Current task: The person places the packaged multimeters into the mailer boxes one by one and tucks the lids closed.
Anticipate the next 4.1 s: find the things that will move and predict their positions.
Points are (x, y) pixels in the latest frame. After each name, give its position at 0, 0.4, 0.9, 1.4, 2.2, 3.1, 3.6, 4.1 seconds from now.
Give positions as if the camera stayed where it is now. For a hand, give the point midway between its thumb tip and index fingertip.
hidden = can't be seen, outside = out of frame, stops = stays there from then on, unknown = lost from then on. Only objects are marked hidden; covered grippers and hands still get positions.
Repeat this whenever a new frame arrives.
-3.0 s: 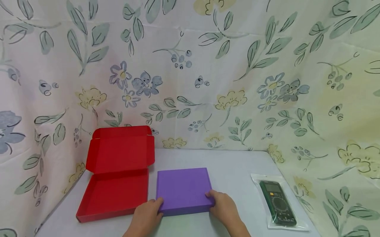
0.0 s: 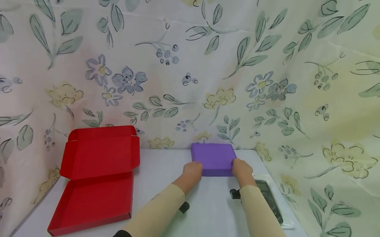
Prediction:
red mailer box: (98, 178) (98, 178) (98, 178) (98, 178) (98, 178) (99, 178) (101, 178) (113, 179)
left hand: (197, 173) (190, 171) (173, 171) (146, 171) (87, 183) (58, 208) (60, 206) (73, 204)

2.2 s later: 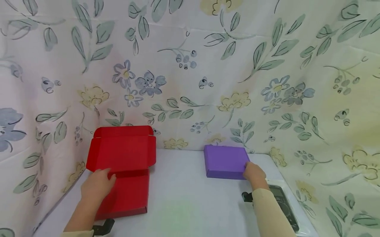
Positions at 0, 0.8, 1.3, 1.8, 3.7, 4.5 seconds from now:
red mailer box: (120, 172) (119, 173) (121, 173) (131, 175) (165, 180) (164, 180)
left hand: (109, 176) (84, 198) (85, 196) (97, 196) (131, 195) (132, 196)
right hand: (247, 172) (248, 172) (247, 172) (247, 172) (247, 172) (259, 186)

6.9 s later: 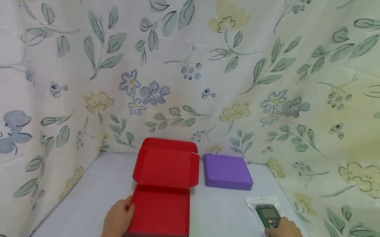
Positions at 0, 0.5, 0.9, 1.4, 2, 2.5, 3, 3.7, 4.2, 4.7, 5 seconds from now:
multimeter in plastic bag: (268, 219) (265, 220) (257, 219) (245, 219) (226, 214) (209, 210) (199, 207) (186, 206) (176, 206) (167, 207) (164, 207)

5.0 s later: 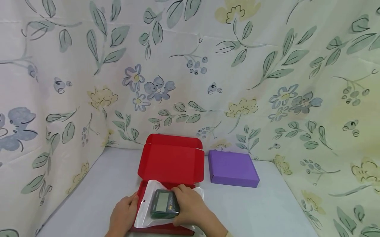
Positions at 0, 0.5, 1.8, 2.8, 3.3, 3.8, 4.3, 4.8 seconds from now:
red mailer box: (169, 182) (169, 182) (169, 183) (169, 183) (169, 183) (170, 183) (172, 185) (176, 185)
left hand: (135, 197) (134, 197) (135, 197) (135, 198) (136, 198) (136, 199) (138, 200) (143, 201)
right hand: (170, 211) (167, 209) (162, 210) (162, 212) (163, 213) (163, 213) (166, 215) (170, 215)

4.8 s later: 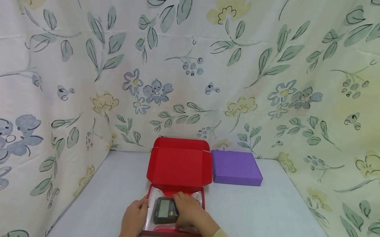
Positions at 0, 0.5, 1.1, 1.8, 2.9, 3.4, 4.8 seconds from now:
red mailer box: (178, 186) (183, 185) (185, 184) stops
multimeter in plastic bag: (172, 211) (178, 210) (181, 209) (182, 209) (184, 209) stops
left hand: (146, 201) (151, 201) (155, 199) (155, 198) (157, 186) (159, 179) (163, 168)
right hand: (172, 215) (178, 214) (181, 214) (182, 213) (185, 198) (198, 186) (212, 175)

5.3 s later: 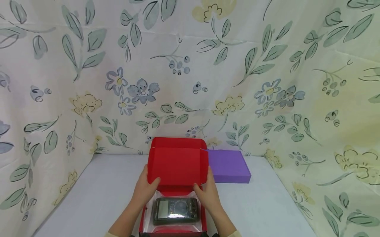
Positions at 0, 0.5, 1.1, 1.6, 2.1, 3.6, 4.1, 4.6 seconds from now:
red mailer box: (176, 186) (176, 186) (175, 186) (175, 188) (175, 192) (175, 197) (174, 200) (174, 203)
left hand: (156, 171) (150, 172) (150, 172) (147, 172) (144, 171) (141, 178) (144, 180) (144, 183)
right hand: (200, 176) (201, 176) (202, 176) (202, 177) (201, 180) (206, 183) (206, 184) (206, 187)

